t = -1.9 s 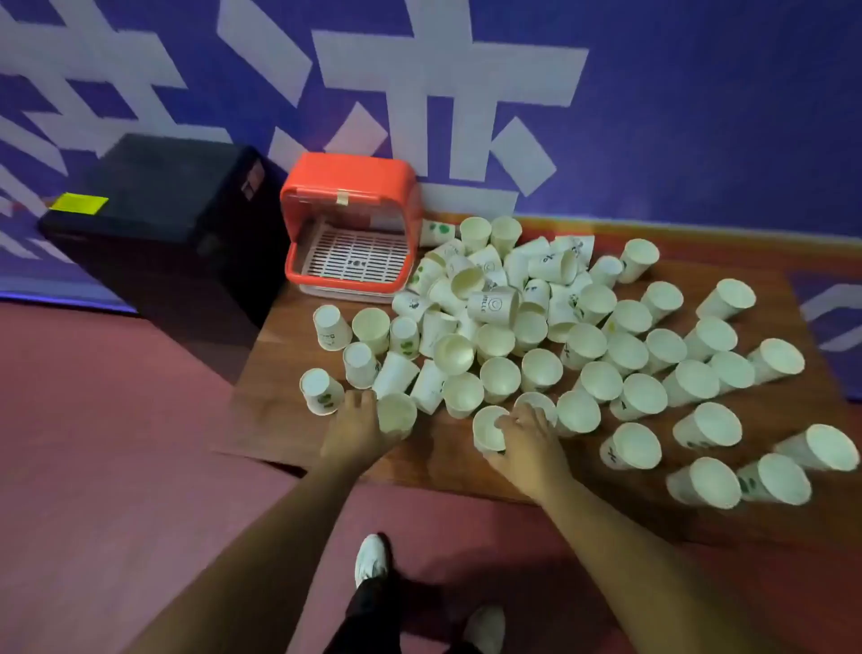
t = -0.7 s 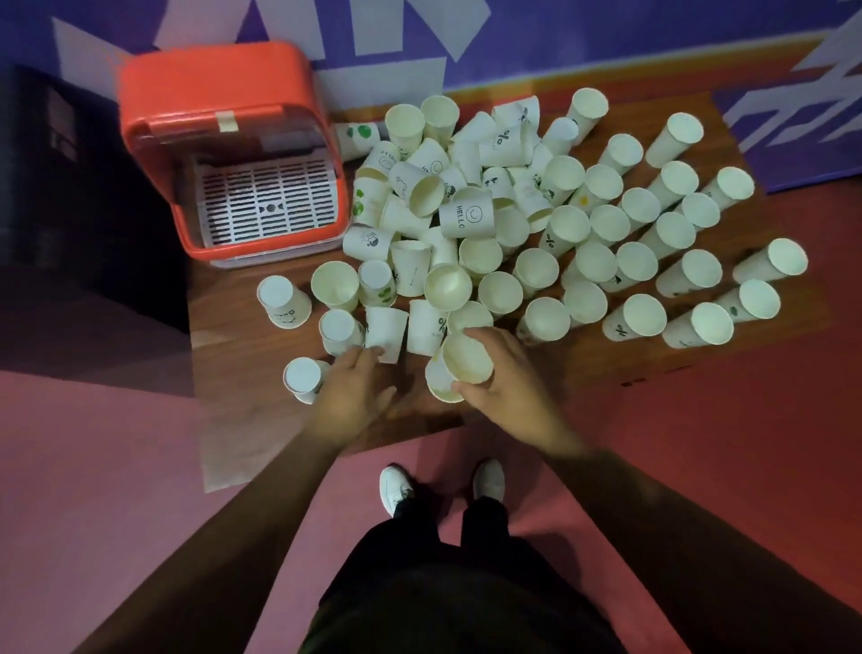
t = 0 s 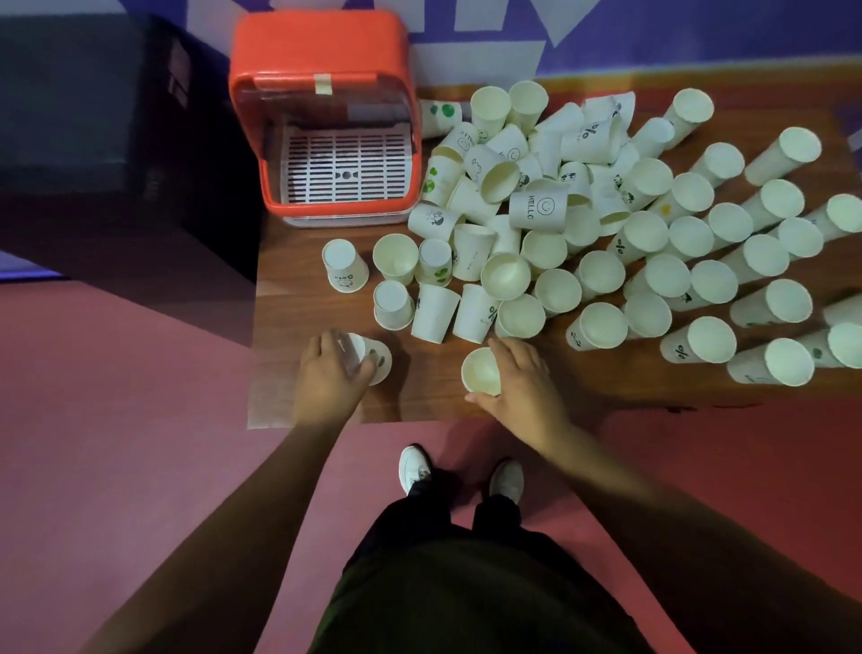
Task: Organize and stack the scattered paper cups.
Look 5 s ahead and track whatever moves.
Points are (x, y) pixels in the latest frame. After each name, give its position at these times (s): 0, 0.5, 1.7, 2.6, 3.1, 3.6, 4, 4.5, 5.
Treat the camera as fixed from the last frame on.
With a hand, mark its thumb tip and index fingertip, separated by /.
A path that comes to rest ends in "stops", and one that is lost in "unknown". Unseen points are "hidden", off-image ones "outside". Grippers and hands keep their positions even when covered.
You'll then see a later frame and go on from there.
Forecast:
paper cup with green print: (366, 359) (477, 324) (492, 375) hidden hidden hidden hidden hidden hidden
white paper cup: (393, 303) (393, 303) (402, 326) (502, 382) (493, 387) hidden hidden hidden hidden
paper cup with black lettering: (345, 264) (345, 264) (345, 264) (345, 265) (356, 266) (391, 279) (502, 327) (510, 378) (494, 374)
left hand: (372, 360)/(343, 345) (456, 333)/(460, 316) (401, 326)/(380, 317) (373, 299)/(357, 281) (360, 279)/(348, 247) (371, 279)/(356, 262) (481, 345)/(473, 314) (414, 280)/(377, 220) (408, 283)/(391, 239)
right hand: (468, 398)/(492, 344) (501, 311)/(493, 304) (469, 393)/(498, 343) (486, 406)/(514, 355) (472, 401)/(507, 354) (489, 319)/(504, 307) (531, 319)/(523, 312) (490, 402)/(515, 343) (478, 404)/(501, 345)

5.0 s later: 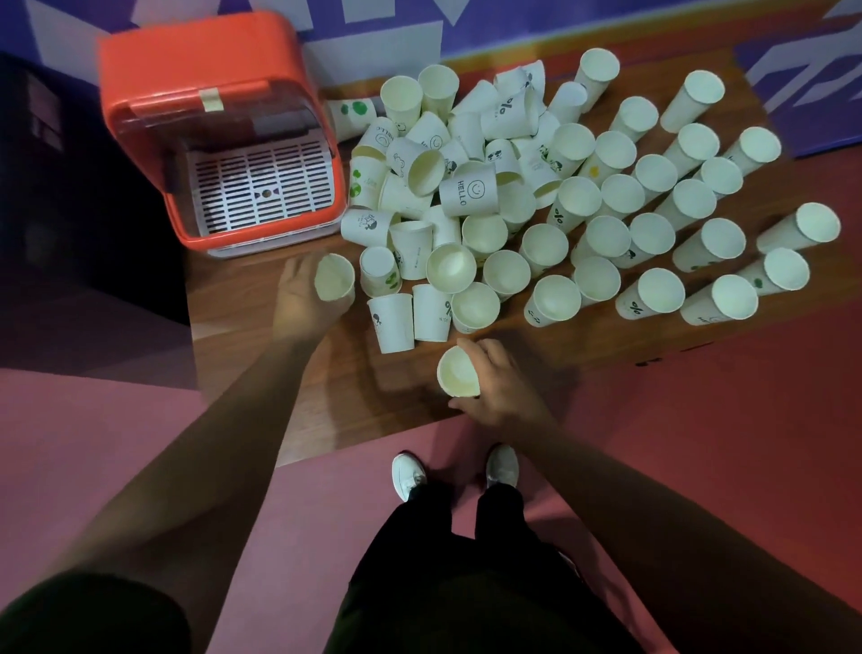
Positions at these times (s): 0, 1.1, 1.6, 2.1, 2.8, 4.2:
white paper cup: (334, 279) (488, 363) hidden hidden hidden hidden
white paper cup with black print: (554, 301) (552, 312) (530, 331) (504, 361) hidden hidden
white paper cup: (474, 307) (474, 307) (474, 307) (474, 307) (474, 307) (491, 311)
white paper cup: (392, 322) (392, 322) (392, 322) (392, 322) (392, 322) (307, 362)
left hand: (352, 295)/(324, 253) (512, 394)/(485, 334) (467, 288)/(430, 242) (483, 286)/(467, 242) (463, 292)/(442, 232) (313, 357)/(275, 356)
right hand: (449, 404)/(460, 339) (568, 333)/(568, 332) (533, 363)/(545, 366) (497, 392)/(503, 325) (494, 398)/(507, 329) (503, 334)/(504, 329)

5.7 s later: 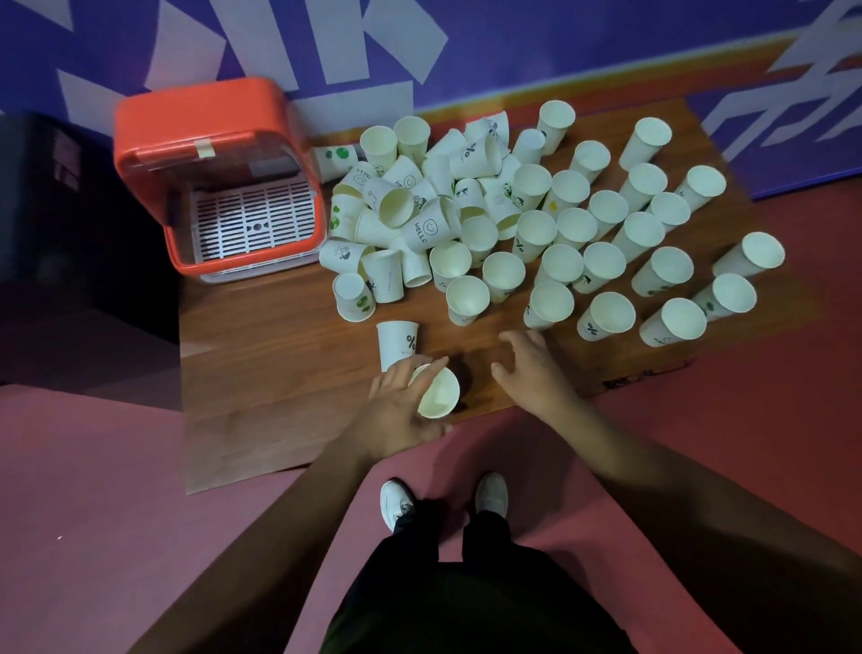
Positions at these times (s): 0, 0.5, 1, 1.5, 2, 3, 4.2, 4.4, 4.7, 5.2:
white paper cup (stack base): (435, 391) (433, 396) (433, 396) (433, 396) (428, 393) (427, 364) stops
paper cup with percent sign: (397, 344) (400, 346) (392, 348) (347, 320) (351, 340) (429, 361) hidden hidden hidden hidden
white paper cup with black print: (466, 299) (465, 298) (470, 311) (452, 341) (429, 389) hidden hidden hidden hidden hidden
white paper cup: (548, 305) (548, 305) (548, 305) (548, 305) (548, 305) (548, 304) (529, 298) (505, 287) (472, 292) (474, 296)
white paper cup with black print: (450, 264) (450, 264) (450, 264) (450, 264) (450, 264) (450, 264) (444, 268) (420, 268) (389, 314) (427, 357)
left hand: (448, 426)/(445, 357) (398, 325)/(369, 306) (406, 334)/(376, 316) (367, 321)/(329, 297) (369, 354)/(335, 308) (452, 380)/(419, 330) (446, 265)/(439, 270) (418, 262)/(413, 273) (393, 317)/(359, 292) (433, 387)/(415, 339)
right hand: (494, 365)/(501, 334) (478, 326)/(479, 293) (479, 327)/(481, 320) (458, 361)/(462, 345) (428, 422)/(429, 353) (548, 326)/(560, 301) (538, 311)/(548, 304) (521, 300)/(531, 298) (480, 300)/(489, 294) (475, 299)/(490, 274)

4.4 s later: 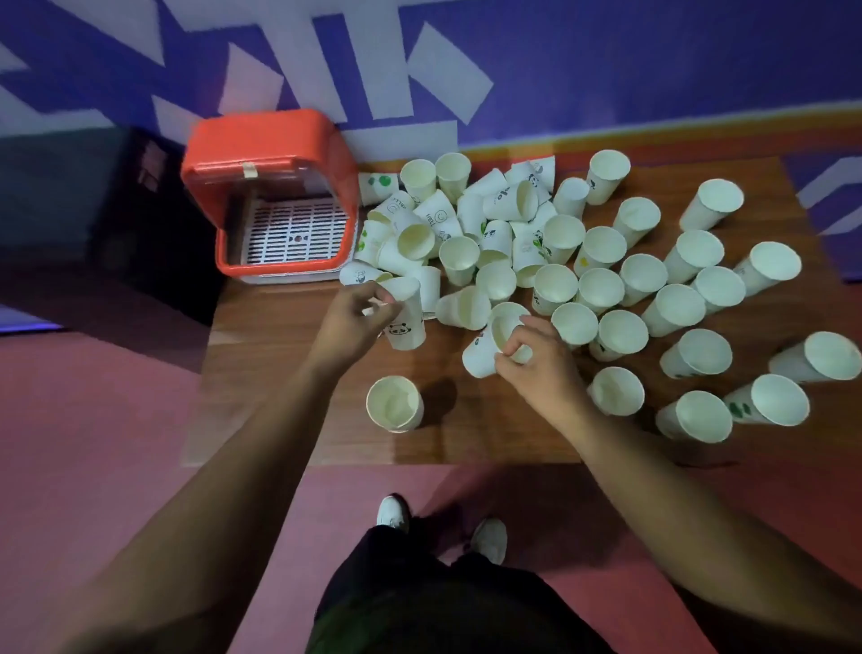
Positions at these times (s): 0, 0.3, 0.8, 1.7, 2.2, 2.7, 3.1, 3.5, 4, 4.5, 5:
white paper cup (stack base): (395, 403) (395, 403) (398, 408) (398, 414) (378, 395) (346, 396) (345, 370) (365, 371) (379, 365) (385, 356) (312, 326)
white paper cup: (494, 342) (452, 345) (446, 350) (404, 391) hidden hidden hidden hidden hidden hidden hidden
white paper cup with black print: (401, 312) (351, 355) (390, 400) hidden hidden hidden hidden hidden hidden hidden hidden
paper cup with HELLO smiley: (462, 307) (462, 307) (462, 307) (462, 307) (449, 339) (447, 357) (402, 351) (396, 348) hidden hidden hidden
white paper cup: (504, 327) (504, 327) (504, 327) (504, 327) (504, 327) (504, 327) (504, 327) (504, 327) (512, 329) (442, 284) (310, 280)
left hand: (399, 305)/(392, 315) (350, 359)/(329, 327) (390, 431)/(386, 379) (388, 463)/(396, 396) (379, 419)/(373, 379) (342, 422)/(340, 382) (330, 409)/(338, 357) (343, 409)/(360, 357) (371, 398)/(375, 350) (377, 391)/(376, 345) (317, 368)/(307, 316)
right hand: (500, 362)/(510, 362) (451, 355)/(461, 350) (442, 354)/(464, 332) (389, 408)/(415, 358) (429, 344)/(451, 330) (446, 381)/(454, 343) (392, 352)/(410, 307) (360, 336)/(378, 325) (507, 353)/(516, 343) (466, 275)/(464, 279) (318, 285)/(310, 284)

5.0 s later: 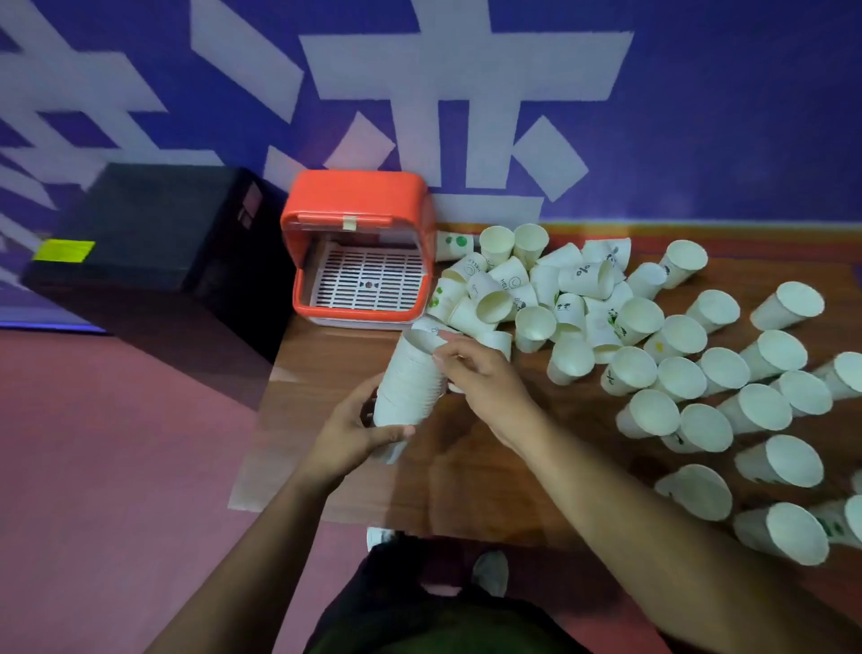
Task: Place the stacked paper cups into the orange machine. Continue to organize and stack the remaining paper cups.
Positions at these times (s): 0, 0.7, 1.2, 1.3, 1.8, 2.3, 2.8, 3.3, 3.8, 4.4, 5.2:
white paper cup (stack base): (408, 388) (324, 265) (332, 257) (333, 256) (337, 267) (333, 249) stops
left hand: (413, 434)/(402, 376) (323, 298)/(321, 261) (326, 283)/(321, 246) (326, 285)/(321, 247) (331, 291)/(327, 263) (329, 263)/(326, 250) (322, 277)/(313, 267) (419, 368)/(418, 341) (415, 388)/(416, 357) (417, 394)/(415, 381) (419, 416)/(421, 371)
right hand: (433, 354)/(426, 352) (330, 290)/(341, 262) (335, 282)/(348, 253) (333, 283)/(345, 252) (341, 289)/(351, 264) (340, 267)/(343, 257) (358, 277)/(368, 265) (455, 373)/(458, 359) (463, 372)/(469, 359) (456, 364)/(453, 361) (479, 354)/(512, 345)

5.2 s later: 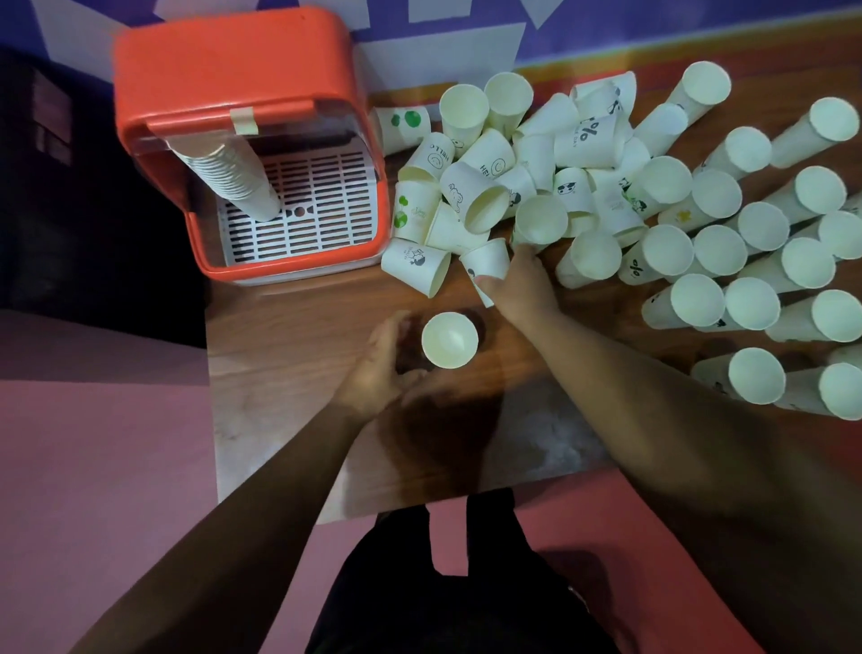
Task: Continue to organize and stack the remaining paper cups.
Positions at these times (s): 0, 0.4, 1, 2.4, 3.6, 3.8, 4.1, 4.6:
paper cup with green print: (450, 340) (450, 340) (450, 340) (449, 373) (447, 364) stops
white paper cup with black print: (486, 268) (510, 286) (463, 308) hidden hidden hidden hidden hidden
white paper cup with black print: (415, 267) (426, 270) (389, 265) (436, 356) hidden hidden hidden hidden
paper cup with panda print: (455, 231) (455, 231) (455, 231) (455, 231) (385, 297) (377, 298) (415, 318) (444, 362)
paper cup with animal drawing: (474, 197) (474, 197) (474, 197) (474, 197) (451, 249) (447, 248) (465, 253) (520, 288)
left hand: (427, 377)/(412, 319) (416, 294)/(430, 244) (405, 277)/(376, 230) (440, 394)/(436, 326) (393, 311)/(379, 281) (377, 309)/(361, 279) (413, 352)/(394, 298) (457, 398)/(456, 324)
right hand: (479, 278)/(515, 255) (502, 293)/(539, 257) (459, 341)/(485, 277) (443, 398)/(461, 348) (461, 253)/(486, 228) (454, 268)/(471, 241) (465, 259)/(482, 231) (527, 293)/(556, 259)

